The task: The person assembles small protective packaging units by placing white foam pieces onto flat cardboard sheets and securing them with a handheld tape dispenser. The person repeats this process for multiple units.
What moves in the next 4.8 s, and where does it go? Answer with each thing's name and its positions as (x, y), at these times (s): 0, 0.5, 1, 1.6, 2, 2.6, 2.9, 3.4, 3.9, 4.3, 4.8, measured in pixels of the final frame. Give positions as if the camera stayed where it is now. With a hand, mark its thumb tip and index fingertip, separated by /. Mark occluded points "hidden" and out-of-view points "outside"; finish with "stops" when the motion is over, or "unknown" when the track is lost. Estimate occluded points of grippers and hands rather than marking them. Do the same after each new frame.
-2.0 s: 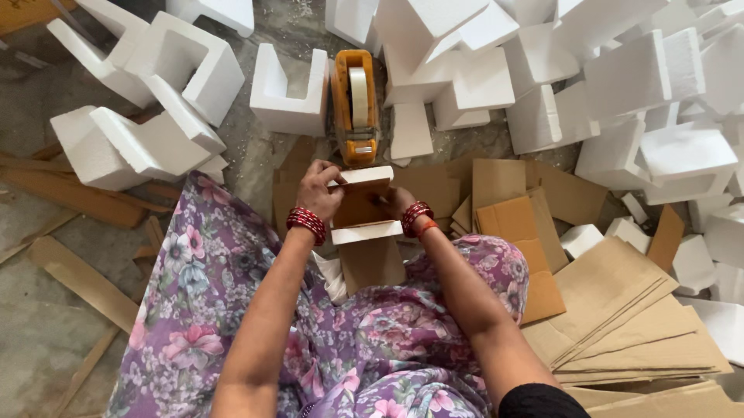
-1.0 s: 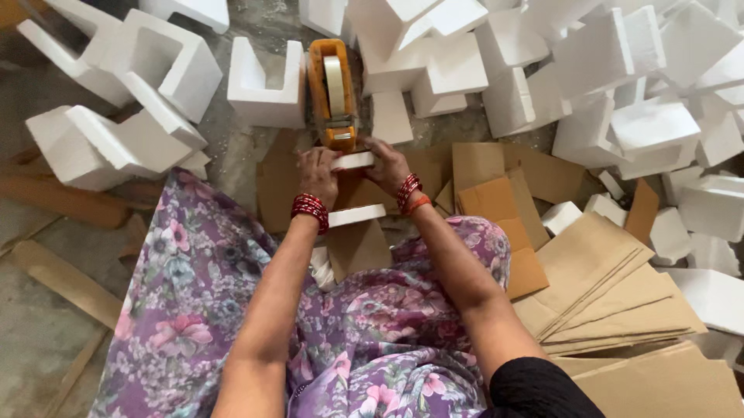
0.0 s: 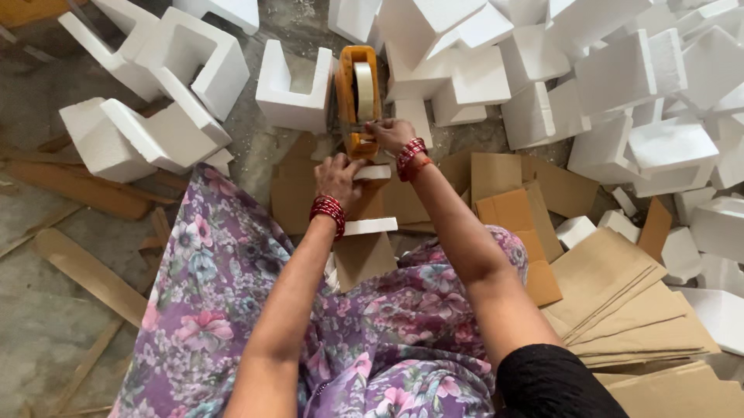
U-shaped foam piece covered with brown cardboard: (365, 200) (369, 200) (368, 201) (366, 217) (365, 213) (365, 216) (354, 220) (380, 210) (383, 213) (386, 216) (385, 219)
left hand: (358, 187)/(364, 163) (364, 183)/(367, 164) (360, 188)/(366, 166) (353, 203)/(358, 181) (351, 198)/(357, 179) (345, 199)/(356, 182) (324, 203)/(332, 185) (366, 186)/(365, 170) (359, 193)/(369, 176) (362, 204)/(372, 180) (363, 200)/(361, 184)
right hand: (367, 125)/(373, 133) (380, 202)/(382, 205) (380, 185)/(388, 178) (360, 148)/(361, 158) (362, 168)/(361, 169) (378, 206)/(382, 166) (367, 198)/(371, 181) (365, 123)/(369, 135) (378, 214)/(380, 223) (375, 216)/(370, 209) (387, 204)/(384, 209)

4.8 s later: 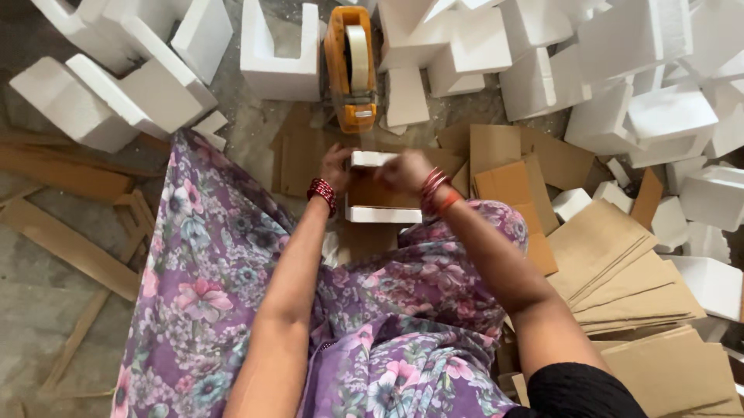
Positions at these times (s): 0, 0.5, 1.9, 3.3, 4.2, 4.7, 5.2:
U-shaped foam piece covered with brown cardboard: (382, 188) (379, 189) (379, 191) (373, 197) (355, 174) (357, 173) (352, 180)
left hand: (360, 169)/(357, 151) (362, 167)/(358, 150) (359, 169)/(358, 154) (328, 206)/(322, 204) (325, 166)/(335, 136) (335, 148)/(350, 132) (332, 157)/(350, 136)
right hand: (385, 172)/(381, 177) (362, 114)/(363, 121) (392, 145)/(383, 156) (385, 180)/(385, 158) (402, 160)/(410, 122) (377, 149)/(380, 130) (377, 89)/(381, 87)

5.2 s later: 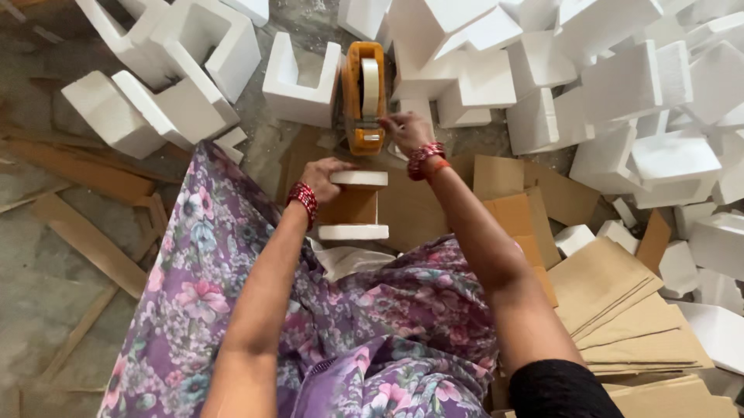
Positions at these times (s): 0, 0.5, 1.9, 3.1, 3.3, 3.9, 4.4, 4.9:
U-shaped foam piece covered with brown cardboard: (355, 206) (357, 197) (359, 211) (368, 207) (359, 211) (394, 194) (398, 199) (395, 203)
left hand: (337, 183)/(355, 164) (335, 178)/(353, 160) (337, 190)/(356, 176) (351, 192)/(362, 174) (336, 199)/(349, 172) (382, 181)/(381, 157) (373, 182)/(385, 161) (378, 191)/(385, 167)
right hand: (383, 123)/(388, 121) (385, 186)/(385, 189) (367, 138)/(366, 147) (375, 197)/(385, 170) (378, 199)/(384, 178) (377, 115)/(376, 120) (386, 198)/(386, 203) (381, 197)/(383, 184)

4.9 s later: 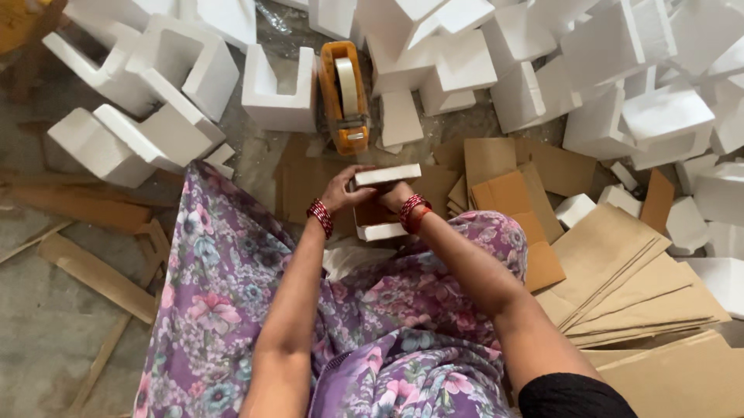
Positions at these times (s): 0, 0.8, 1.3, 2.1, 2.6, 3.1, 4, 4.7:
U-shaped foam piece covered with brown cardboard: (385, 203) (389, 207) (387, 210) (383, 218) (388, 215) (380, 202) (369, 187) (375, 191)
left hand: (366, 193)/(370, 168) (368, 199)/(367, 183) (369, 198)/(365, 183) (365, 201)/(360, 180) (354, 191)/(358, 180) (356, 203)/(349, 193) (353, 174)/(352, 158) (356, 181)/(354, 162)
right hand: (372, 198)/(372, 185) (359, 141)/(359, 148) (357, 139)/(356, 145) (379, 186)/(382, 177) (369, 186)/(366, 179) (400, 207)/(408, 165) (376, 183)/(374, 184) (364, 186)/(368, 177)

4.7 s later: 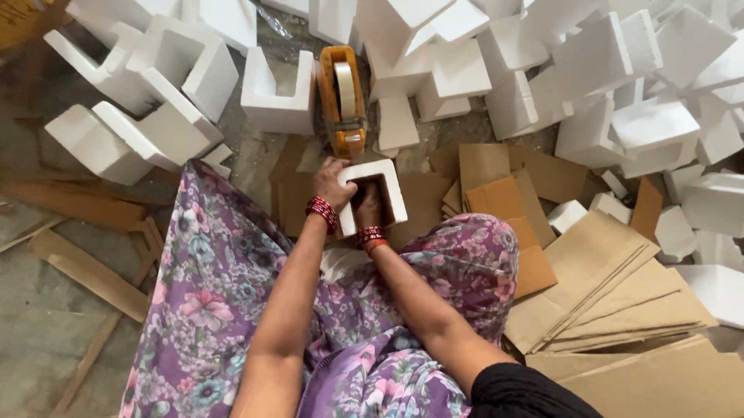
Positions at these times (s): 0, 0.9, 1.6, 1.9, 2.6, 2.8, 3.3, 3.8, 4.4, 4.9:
U-shaped foam piece covered with brown cardboard: (371, 195) (373, 218) (369, 240) (362, 249) (367, 258) (366, 250) (362, 246) (355, 247) hidden hidden
left hand: (352, 184)/(350, 165) (356, 209)/(348, 190) (356, 250)/(353, 243) (355, 266)/(354, 261) (343, 256)/(337, 248) (338, 247)/(330, 240) (337, 249)/(330, 242) (309, 236)/(298, 226) (308, 211)/(302, 204) (298, 221)/(285, 207)
right hand: (360, 190)/(364, 182) (353, 148)/(352, 156) (347, 218)/(355, 209) (353, 206)/(362, 196) (371, 192)/(365, 177) (369, 265)/(355, 264) (331, 243)/(328, 232) (392, 266)/(418, 228) outside (641, 121)/(668, 118)

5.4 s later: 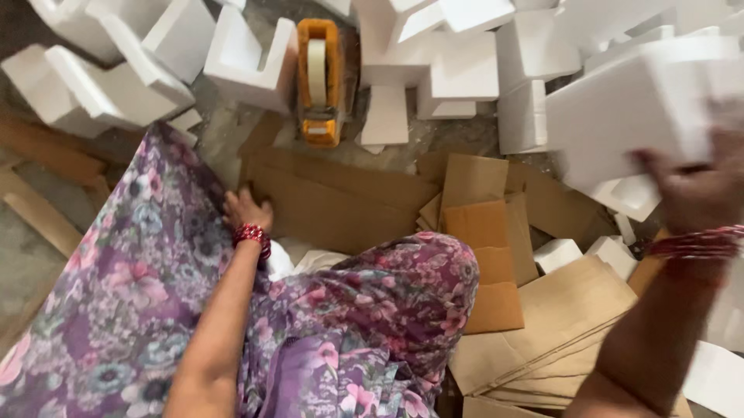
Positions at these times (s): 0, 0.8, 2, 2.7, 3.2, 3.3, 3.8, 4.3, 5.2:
plain white U-shaped foam piece: (645, 116) (403, 178) (334, 183) (335, 181) (335, 180) (335, 182) (338, 178) (331, 187) (316, 185)
long brown cardboard strip: (337, 200) (335, 211) (351, 197) (370, 186) (384, 180) (393, 179) (385, 182) (351, 199) (325, 213)
left hand: (268, 204)/(245, 187) (289, 196)/(279, 188) (278, 191)/(273, 189) (302, 194)/(298, 182) (311, 194)/(303, 187) (314, 194)/(304, 187) (317, 192)/(309, 184) (315, 206)/(302, 201) (304, 223)/(307, 158)
right hand: (658, 167)/(705, 133) (360, 183)/(380, 156) (281, 168)/(309, 164) (296, 156)/(310, 163) (397, 144)/(398, 149) (421, 168)/(431, 169) (396, 159)/(400, 157) (354, 191)/(359, 153) (322, 153)/(300, 136)

